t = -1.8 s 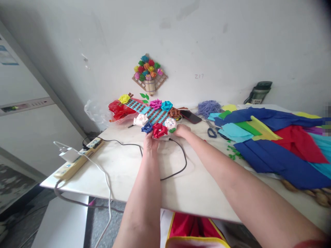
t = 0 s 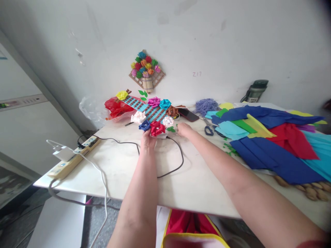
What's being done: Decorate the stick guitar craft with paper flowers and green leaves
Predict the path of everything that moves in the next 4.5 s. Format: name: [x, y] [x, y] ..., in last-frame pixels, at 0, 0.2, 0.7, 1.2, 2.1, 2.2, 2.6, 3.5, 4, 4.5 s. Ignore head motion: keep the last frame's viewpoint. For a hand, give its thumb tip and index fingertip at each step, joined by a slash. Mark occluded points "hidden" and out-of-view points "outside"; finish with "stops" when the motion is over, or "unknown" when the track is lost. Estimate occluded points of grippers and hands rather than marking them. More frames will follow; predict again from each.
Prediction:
stick guitar craft with paper flowers: [151, 113] [151, 113] [151, 114] [151, 113] [152, 113] [152, 113] [152, 113] [154, 114] [161, 114] [163, 115]
green paper leaf: hidden hidden hidden [179, 126] [180, 122] [180, 122] [179, 121] [187, 113] [180, 107] [171, 109]
left hand: [152, 128]/[148, 124] [152, 128]/[149, 125] [152, 128]/[149, 125] [151, 129]/[147, 125] [152, 128]/[149, 125] [152, 128]/[149, 126] [153, 127]/[149, 124] [153, 129]/[150, 125] [156, 130]/[154, 126] [158, 130]/[157, 125]
right hand: [179, 133]/[178, 131] [178, 133]/[178, 131] [177, 132]/[175, 130] [179, 131]/[179, 128] [178, 123]/[179, 126] [178, 123]/[179, 125] [178, 123]/[180, 126] [185, 114]/[186, 119] [181, 111]/[179, 115] [164, 121]/[163, 123]

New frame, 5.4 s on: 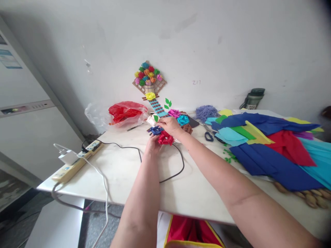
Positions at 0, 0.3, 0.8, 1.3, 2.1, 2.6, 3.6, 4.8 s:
stick guitar craft with paper flowers: [165, 119] [164, 120] [158, 120] [155, 119] [156, 118] [158, 117] stops
green paper leaf: [156, 118] [158, 120] [175, 114] [184, 111] [193, 115] [193, 116] [193, 118] hidden
right hand: [157, 124]/[155, 124] [158, 127]/[157, 128] [170, 118]/[169, 118] [176, 116]/[176, 118] [185, 117]/[185, 118] [185, 117]/[185, 118] [183, 118]/[183, 120] [185, 119]/[184, 122]

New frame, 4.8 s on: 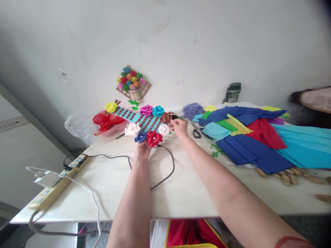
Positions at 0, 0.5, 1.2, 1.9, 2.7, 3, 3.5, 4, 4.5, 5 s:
right hand: [171, 120]/[171, 123] [170, 120]/[170, 124] [170, 121]/[170, 124] [169, 120]/[170, 122] [170, 120]/[172, 123] [172, 120]/[176, 115] [174, 125]/[172, 124] [174, 125]/[176, 128] [174, 126]/[176, 127] unknown

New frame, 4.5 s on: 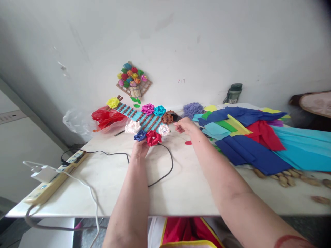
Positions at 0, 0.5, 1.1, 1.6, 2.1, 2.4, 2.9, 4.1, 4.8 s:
left hand: [148, 138]/[145, 134] [148, 137]/[146, 133] [151, 136]/[147, 132] [153, 137]/[150, 133] stops

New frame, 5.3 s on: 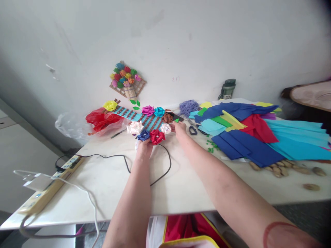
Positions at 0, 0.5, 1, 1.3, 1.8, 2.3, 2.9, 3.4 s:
right hand: [172, 122]/[173, 122] [172, 122]/[172, 122] [172, 122]/[171, 122] [171, 122]/[172, 122] [171, 123]/[172, 123] [171, 120]/[171, 121] [169, 122]/[168, 122] [168, 121]/[166, 122]

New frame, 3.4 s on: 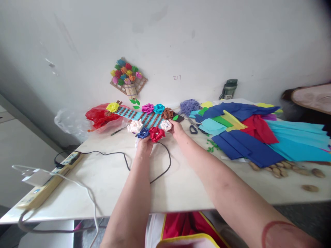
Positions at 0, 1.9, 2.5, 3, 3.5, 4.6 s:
right hand: [168, 120]/[167, 120] [174, 121]/[173, 123] [173, 121]/[174, 123] [172, 122]/[172, 124] [171, 118]/[169, 122] [171, 123]/[169, 122]

